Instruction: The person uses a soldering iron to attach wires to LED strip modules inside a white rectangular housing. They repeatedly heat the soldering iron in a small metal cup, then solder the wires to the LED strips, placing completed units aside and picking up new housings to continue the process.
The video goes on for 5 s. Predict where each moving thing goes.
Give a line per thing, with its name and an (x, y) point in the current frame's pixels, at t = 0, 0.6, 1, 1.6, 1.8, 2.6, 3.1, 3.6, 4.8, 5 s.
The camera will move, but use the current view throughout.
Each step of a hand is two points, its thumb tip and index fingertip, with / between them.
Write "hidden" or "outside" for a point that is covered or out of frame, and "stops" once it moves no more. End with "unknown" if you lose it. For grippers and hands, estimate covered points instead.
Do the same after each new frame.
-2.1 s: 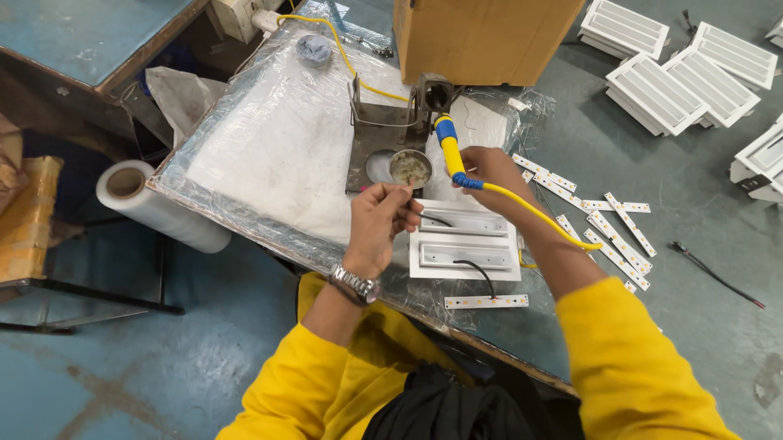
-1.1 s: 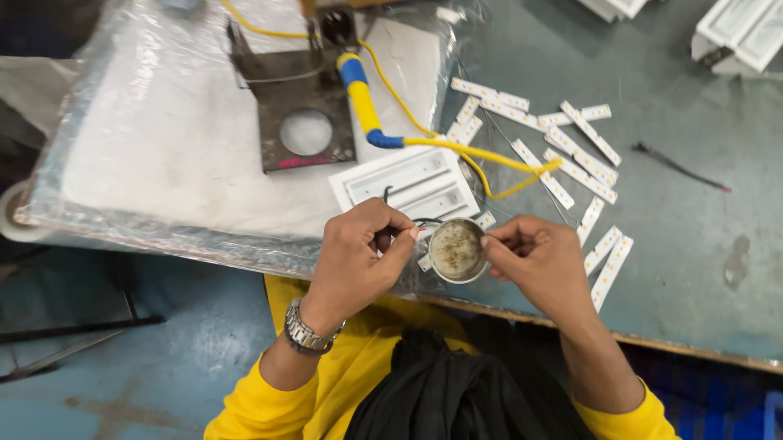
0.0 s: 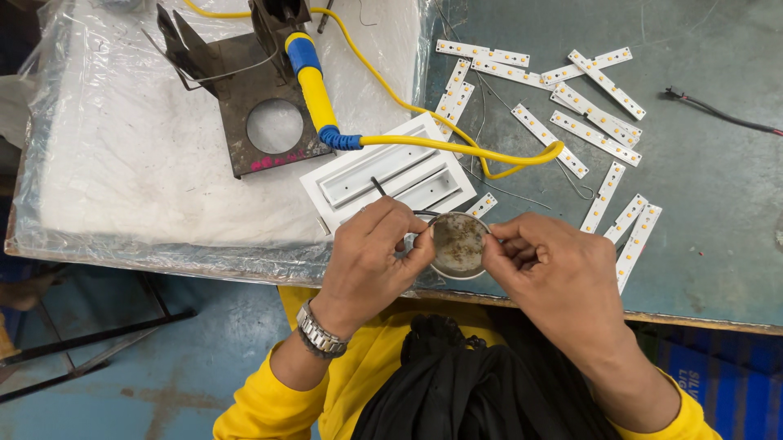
small round metal cup of flux: (459, 244) (463, 231) (457, 233) (458, 230) (465, 227) (333, 145) (284, 122) stops
white rectangular housing with wires: (388, 178) (387, 177) (387, 176) (386, 175) (386, 174) (393, 188) (386, 184) (393, 180) (373, 209) (372, 208)
left hand: (428, 232)/(418, 229) (419, 229)/(410, 227) (422, 227)/(408, 225) (422, 224)/(409, 223) (413, 223)/(405, 221) (389, 240)/(389, 233) (390, 239)/(391, 228) (355, 199)/(358, 191) (406, 204)/(398, 190) (406, 213)/(402, 204)
right hand: (487, 241)/(501, 231) (493, 226)/(509, 219) (483, 233)/(499, 226) (482, 231)/(497, 225) (494, 226)/(509, 218) (383, 125)/(390, 128) (354, 96)/(356, 91) (415, 135)/(399, 112) (428, 188)/(414, 154) (474, 192)/(434, 170)

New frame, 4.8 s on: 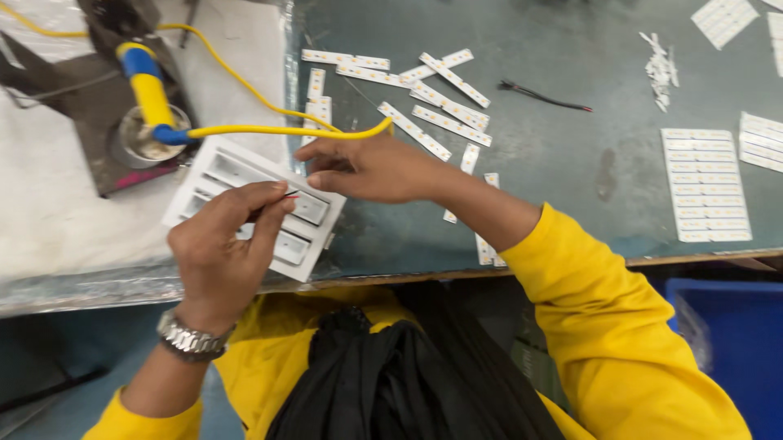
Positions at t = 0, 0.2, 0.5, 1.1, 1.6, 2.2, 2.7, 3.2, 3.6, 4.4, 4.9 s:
white rectangular housing with wires: (254, 208) (254, 208) (251, 208) (252, 210) (248, 205) (270, 204) (268, 206) (266, 203) (263, 204) (264, 202) (268, 207)
white LED strip: (483, 247) (483, 247) (483, 247) (484, 227) (496, 267) (482, 272) (364, 243) (324, 231) (329, 231) (326, 234) (329, 227)
left hand: (288, 200)/(277, 187) (291, 209)/(284, 200) (299, 227)/(295, 215) (305, 225)/(302, 215) (326, 227)/(322, 222) (333, 250)/(330, 240) (308, 251)/(307, 240) (318, 252)/(315, 243) (319, 254)/(313, 248) (312, 255)/(305, 249) (302, 254)/(290, 251)
right hand: (315, 186)/(302, 156) (351, 181)/(315, 168) (512, 190)/(503, 174) (490, 259)/(489, 238) (505, 282)/(500, 263) (508, 274)/(506, 257) (416, 241)/(406, 219) (368, 231)/(348, 214) (366, 231)/(349, 216) (356, 232)/(335, 221) (264, 140)/(226, 64)

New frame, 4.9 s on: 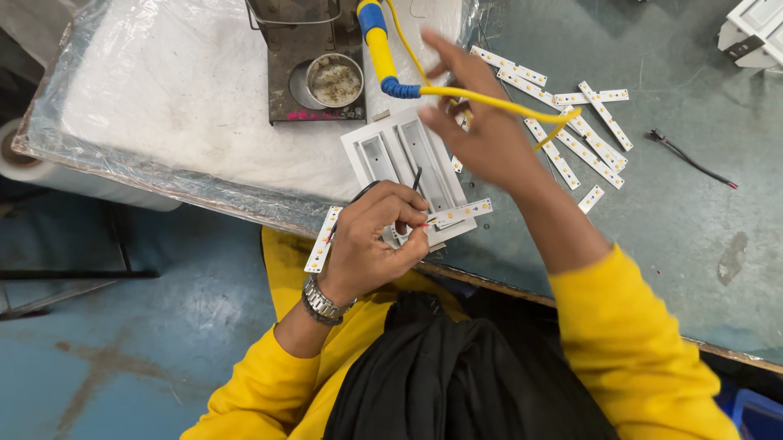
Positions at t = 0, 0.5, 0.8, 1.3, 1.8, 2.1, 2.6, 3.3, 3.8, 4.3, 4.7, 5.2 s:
yellow and blue soldering iron: (379, 46) (394, 27) (685, 45) (746, 166) (747, 181) (773, 235) (746, 264) (731, 261) (765, 276) (712, 289) (689, 280) (650, 290)
left hand: (420, 230)/(413, 223) (427, 233)/(422, 227) (425, 237)/(420, 231) (423, 240)/(419, 234) (423, 244)/(418, 236) (417, 250)/(414, 242) (419, 249)/(416, 242) (418, 252)/(415, 244) (425, 251)/(423, 242) (420, 244)/(423, 230) (420, 243)/(419, 233) (421, 245)/(418, 238)
right hand: (422, 117)/(425, 41) (380, 32)/(390, 12) (590, 43)/(597, 31) (748, 154)/(713, 151) (745, 184)/(716, 171) (729, 239)/(716, 230) (690, 251)/(691, 241) (674, 246)/(673, 236) (733, 268)/(731, 258) (726, 303)/(696, 291) (690, 283)/(667, 271) (627, 283)/(640, 265)

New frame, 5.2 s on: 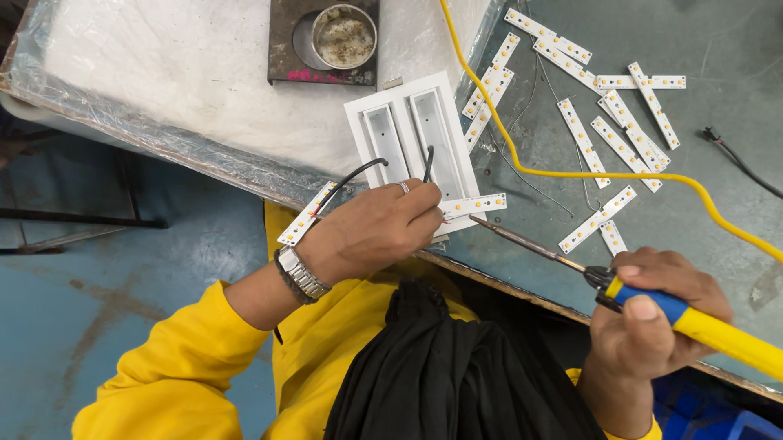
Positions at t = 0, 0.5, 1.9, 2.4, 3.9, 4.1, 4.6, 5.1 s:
yellow and blue soldering iron: (673, 317) (638, 308) (618, 314) (628, 319) (632, 319) (619, 317) (612, 316) (621, 322)
right hand: (644, 300)/(664, 280) (593, 290)/(597, 268) (568, 290)/(571, 265) (579, 294)/(582, 270) (581, 295)/(585, 272) (572, 293)/(576, 269) (564, 289)/(567, 268) (572, 295)/(575, 271)

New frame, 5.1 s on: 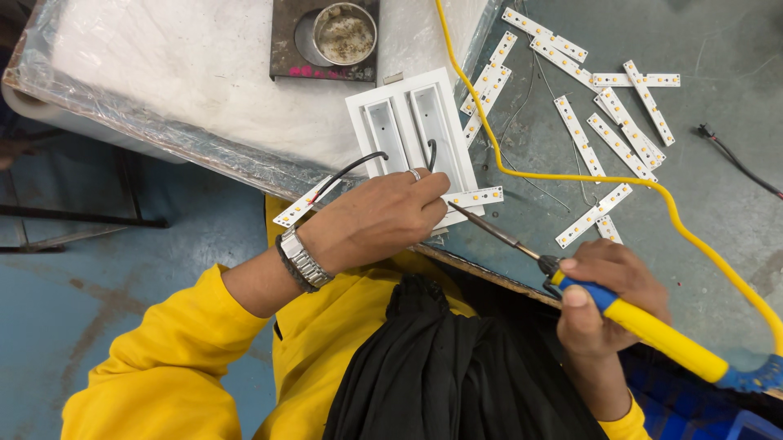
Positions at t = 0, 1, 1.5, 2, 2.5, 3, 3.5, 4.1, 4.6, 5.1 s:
yellow and blue soldering iron: (618, 312) (604, 311) (621, 309) (606, 307) (594, 317) (601, 323) (585, 321) (580, 330) (596, 328) (675, 321)
right hand: (569, 285)/(572, 262) (559, 286)/(560, 263) (579, 288)/(578, 270) (566, 287)/(570, 266) (554, 291)/(555, 272) (558, 294)/(562, 271) (546, 292)/(548, 272) (539, 298)/(544, 277) (554, 298)/(558, 276) (642, 295)/(653, 266)

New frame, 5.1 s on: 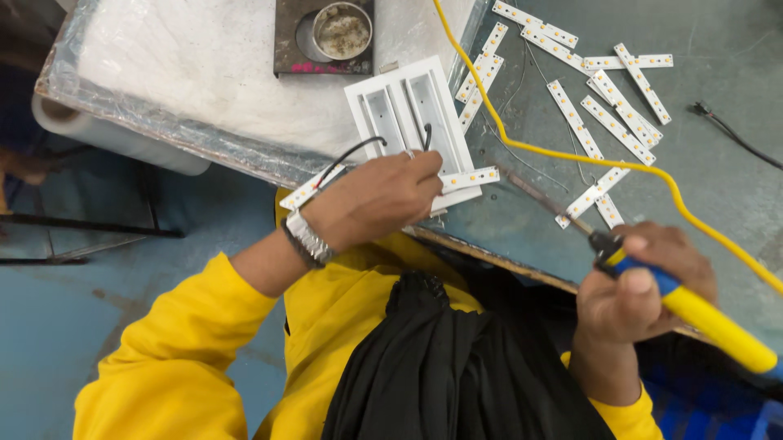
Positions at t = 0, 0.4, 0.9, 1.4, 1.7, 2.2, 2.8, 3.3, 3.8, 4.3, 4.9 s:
yellow and blue soldering iron: (675, 296) (686, 229) (678, 182) (503, 143) (565, 141) (579, 133) (552, 148) (568, 141) (528, 205) (527, 214) (520, 213)
white LED strip: (469, 180) (500, 131) (484, 82) (474, 92) (506, 92) (481, 129) (505, 129) (498, 168) (455, 202) stops
left hand: (424, 199)/(416, 197) (454, 155)/(444, 145) (480, 68)/(466, 74) (473, 57)/(461, 65) (471, 85)/(457, 92) (458, 137)/(457, 125) (465, 139)/(479, 129) (451, 181)/(461, 173) (427, 206)/(430, 196) (429, 206)/(425, 199) (429, 202)/(423, 198)
right hand: (641, 271)/(652, 243) (661, 232)/(701, 169) (643, 157)/(685, 104) (441, 136)/(497, 108) (504, 108)/(574, 86) (519, 122)/(595, 63) (539, 134)/(543, 77) (520, 152)/(545, 83) (478, 200)/(525, 159) (472, 200)/(527, 169) (469, 197)/(521, 167)

